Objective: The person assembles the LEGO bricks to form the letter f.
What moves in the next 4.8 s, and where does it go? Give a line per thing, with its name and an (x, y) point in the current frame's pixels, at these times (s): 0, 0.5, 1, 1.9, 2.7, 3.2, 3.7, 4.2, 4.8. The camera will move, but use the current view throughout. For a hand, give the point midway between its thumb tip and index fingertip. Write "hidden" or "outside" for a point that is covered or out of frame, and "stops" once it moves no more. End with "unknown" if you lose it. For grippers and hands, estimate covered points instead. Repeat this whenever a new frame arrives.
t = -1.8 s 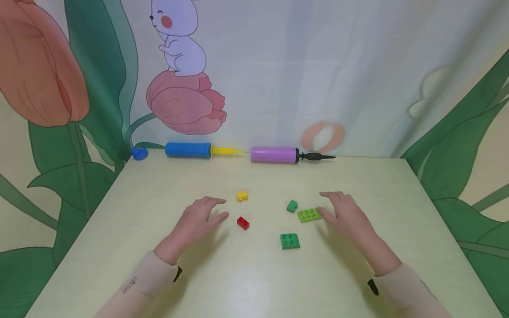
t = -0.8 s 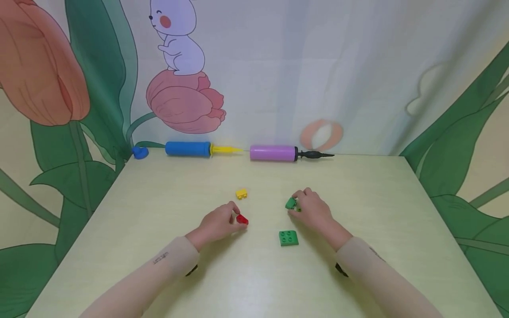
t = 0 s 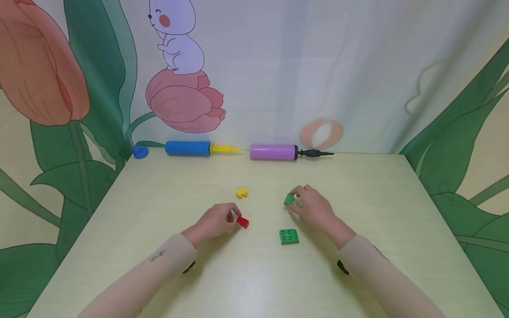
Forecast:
small green brick: (289, 200) (286, 202) (280, 208) (274, 208) (257, 213) (253, 212) (249, 215) (247, 217) (245, 218)
right hand: (287, 197) (285, 200) (280, 206) (271, 202) (256, 209) (253, 208) (250, 212) stops

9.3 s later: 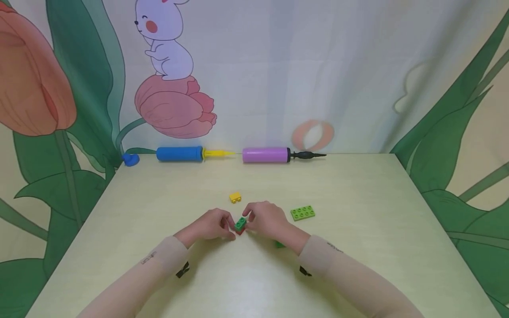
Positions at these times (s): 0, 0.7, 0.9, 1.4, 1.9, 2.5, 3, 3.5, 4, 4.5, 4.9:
long lime green plate: (302, 213) (302, 213) (302, 213) (302, 213) (302, 213) (302, 213) (302, 213) (300, 212) (283, 209) (265, 214) (252, 217)
right hand: (245, 217) (246, 218) (243, 206) (237, 195) (253, 196) (293, 210) (302, 210) (298, 208) (284, 206) (267, 211) (253, 214)

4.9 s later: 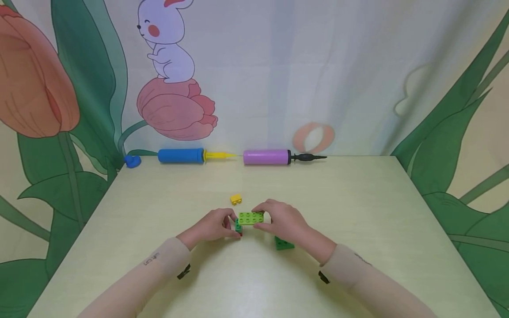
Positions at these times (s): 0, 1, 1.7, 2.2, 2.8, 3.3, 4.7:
long lime green plate: (251, 218) (243, 222) stops
right hand: (254, 215) (245, 218) (244, 219) (243, 218) (243, 219) (243, 219) (245, 204)

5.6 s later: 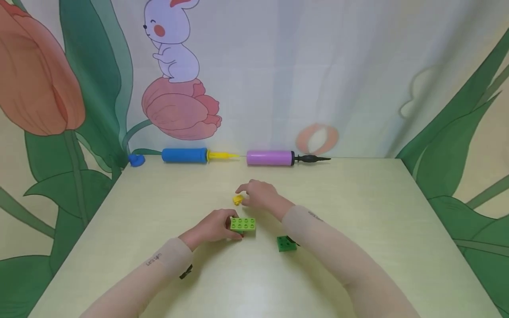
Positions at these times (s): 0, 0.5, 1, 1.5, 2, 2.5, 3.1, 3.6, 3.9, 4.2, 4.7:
small yellow brick: (238, 200) (241, 207) (245, 207) (247, 206) (250, 200) (254, 198) (256, 204) (251, 211) (247, 214) (245, 217) (243, 218)
right hand: (241, 195) (244, 202) (248, 205) (250, 206) (252, 198) (257, 198) (257, 201) (252, 209) (248, 212) (245, 214) (244, 215)

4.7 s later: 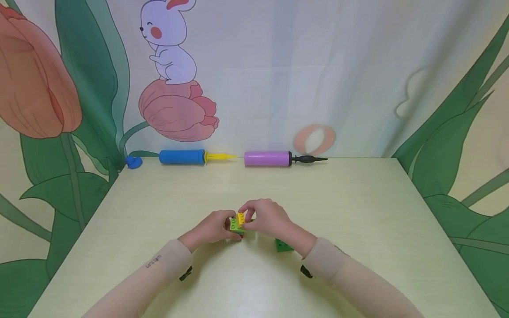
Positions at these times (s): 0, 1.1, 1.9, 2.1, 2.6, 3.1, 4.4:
wide green plate: (283, 246) (283, 246) (283, 246) (283, 246) (283, 246) (283, 246) (278, 220)
right hand: (242, 215) (240, 217) (240, 218) (240, 218) (248, 215) (278, 226) (275, 217)

